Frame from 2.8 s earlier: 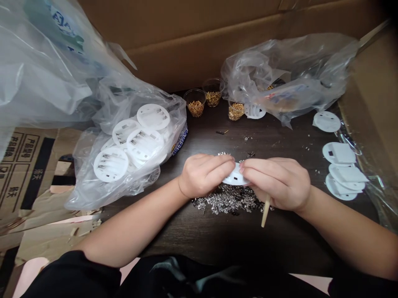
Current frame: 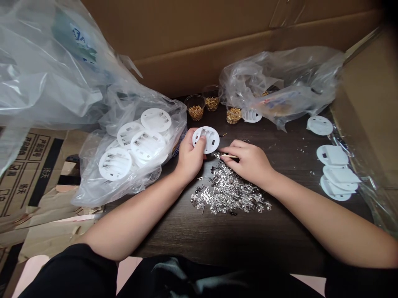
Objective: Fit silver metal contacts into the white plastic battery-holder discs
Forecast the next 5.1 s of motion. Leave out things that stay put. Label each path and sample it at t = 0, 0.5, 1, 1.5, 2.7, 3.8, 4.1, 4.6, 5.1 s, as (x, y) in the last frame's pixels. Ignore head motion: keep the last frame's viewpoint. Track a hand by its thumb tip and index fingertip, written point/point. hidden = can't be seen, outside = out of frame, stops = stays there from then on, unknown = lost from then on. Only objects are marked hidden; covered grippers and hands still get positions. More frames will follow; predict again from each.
white plastic battery-holder disc: (206, 140) (207, 141) (216, 150) (226, 156) (233, 156) (230, 160) stops
thin wooden stick: (233, 156) (231, 158) (252, 153) (261, 156) (266, 157) (265, 158) (263, 157) (262, 156) (273, 148)
small silver metal contact: (217, 155) (216, 155) (232, 145) (235, 145) (239, 143) (233, 149) (231, 150) stops
left hand: (205, 135)/(205, 135) (206, 136)/(206, 135) (219, 144)/(220, 138) (235, 177)/(231, 143) (230, 155)/(224, 147) (241, 181)/(230, 133) stops
right hand: (223, 156)/(220, 153) (223, 158)/(219, 157) (235, 151)/(233, 147) (237, 150)/(235, 147) (242, 149)/(242, 144) (237, 152)/(236, 150) (235, 154)/(232, 150) (234, 154)/(230, 153) (237, 155)/(231, 151)

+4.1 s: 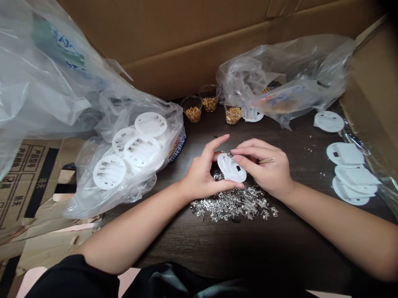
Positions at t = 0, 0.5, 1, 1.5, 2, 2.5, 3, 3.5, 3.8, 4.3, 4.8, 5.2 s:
thin wooden stick: (266, 161) (264, 159) (276, 151) (295, 138) (260, 126) (256, 129) (259, 125) (257, 127) (256, 128) (243, 145) (253, 133) (247, 145)
left hand: (241, 190)/(229, 136) (242, 190)/(230, 137) (242, 189)/(229, 137) (241, 185)/(224, 133) (241, 187)/(222, 131) (241, 186)/(224, 134) (242, 188)/(225, 134) (241, 189)/(221, 131) (240, 186)/(218, 128) (241, 189)/(222, 132) (242, 195)/(226, 135) (240, 191)/(223, 133)
right hand: (235, 158)/(231, 153) (234, 158)/(230, 156) (237, 159)/(230, 155) (311, 101)/(272, 150) (304, 68)/(261, 136) (293, 76)/(259, 135) (301, 67)/(260, 133) (289, 69)/(259, 134) (222, 144)/(233, 145) (227, 153)/(233, 157) (230, 147)/(235, 148) (230, 157)/(234, 161)

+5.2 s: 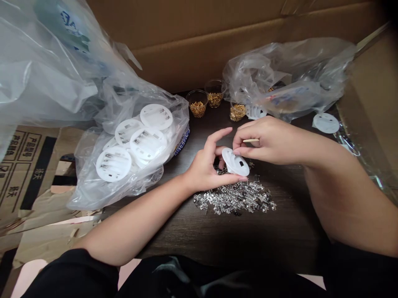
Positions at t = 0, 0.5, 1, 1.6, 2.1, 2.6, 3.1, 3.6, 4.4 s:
white plastic battery-holder disc: (236, 162) (235, 163) (234, 161) (232, 159) (228, 155) (228, 155) (231, 156) stops
thin wooden stick: (254, 141) (268, 130) (260, 134) (256, 134) (261, 131) (260, 128) (280, 108) (266, 120) (265, 121)
left hand: (245, 185)/(231, 128) (246, 186)/(232, 130) (244, 182)/(232, 130) (243, 180)/(230, 129) (240, 174)/(227, 127) (239, 175)/(226, 127) (243, 175)/(229, 128) stops
right hand: (236, 152)/(240, 156) (245, 148)/(247, 150) (237, 151)/(237, 153) (232, 152)/(235, 151) (235, 150)/(230, 150) (232, 151)/(230, 149) (314, 40)/(285, 111) (305, 62)/(268, 127) (288, 73)/(267, 123)

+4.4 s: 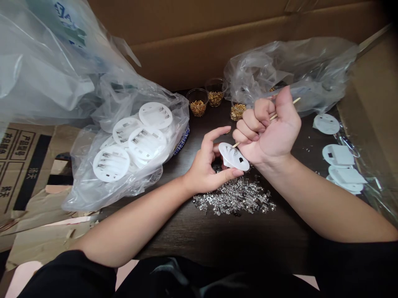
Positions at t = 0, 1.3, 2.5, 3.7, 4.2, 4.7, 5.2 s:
right hand: (293, 72)/(270, 124) (300, 70)/(271, 127) (292, 74)/(269, 129) (292, 83)/(261, 133) (313, 74)/(273, 131) (314, 73)/(270, 130) (294, 84)/(262, 134)

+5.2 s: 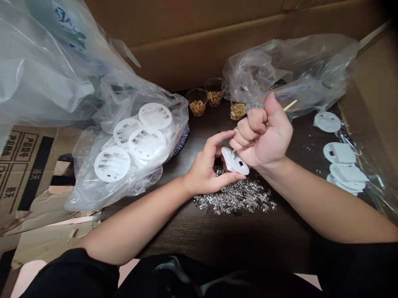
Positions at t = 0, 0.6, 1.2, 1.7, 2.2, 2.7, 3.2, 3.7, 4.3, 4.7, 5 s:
white plastic battery-holder disc: (234, 161) (239, 159) (232, 166) (233, 163) (234, 165) (235, 166) (237, 173) (238, 176) (241, 181) stops
thin wooden stick: (266, 125) (274, 148) (282, 172) (256, 155) (254, 158) (252, 160) (252, 168) (252, 172) (248, 173) (251, 169) (249, 172)
left hand: (245, 182)/(231, 133) (249, 184)/(232, 124) (230, 164)/(238, 161) (234, 164)/(235, 161) (236, 166)/(235, 165) (236, 167)/(233, 165) (242, 174)/(233, 169) (242, 177)/(233, 171) (243, 179)/(238, 175) (245, 184)/(238, 172) (244, 180)/(235, 173)
right hand: (291, 83)/(261, 133) (245, 152)/(253, 165) (281, 199)/(267, 155) (253, 158)/(246, 152) (253, 164)/(241, 149) (241, 169)/(238, 149) (240, 180)/(249, 171) (238, 188)/(250, 174) (239, 192)/(249, 179) (238, 189)/(253, 174) (238, 190)/(253, 175)

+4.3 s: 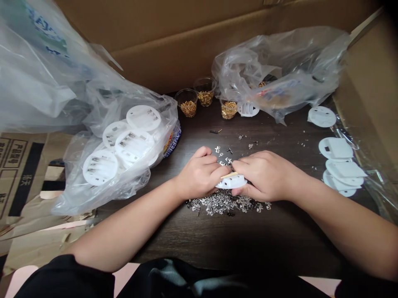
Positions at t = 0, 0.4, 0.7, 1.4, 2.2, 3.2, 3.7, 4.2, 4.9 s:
white plastic battery-holder disc: (231, 181) (231, 181) (232, 179) (220, 170) (221, 165) (107, 161) (101, 178) stops
thin wooden stick: (238, 173) (241, 169) (238, 172) (246, 148) (245, 146) (106, 134) (80, 180) (63, 136) (327, 103)
left hand: (232, 180)/(228, 175) (234, 184)/(229, 173) (233, 180)/(226, 174) (212, 159)/(207, 177) (213, 152)/(213, 168) (198, 145)/(208, 158) unknown
right hand: (227, 193)/(240, 179) (226, 190)/(244, 173) (226, 191)/(243, 175) (223, 160)/(234, 169) (225, 150)/(229, 158) (95, 147)/(111, 148) (94, 194)/(90, 182) (37, 149)/(79, 146) (311, 112)/(317, 111)

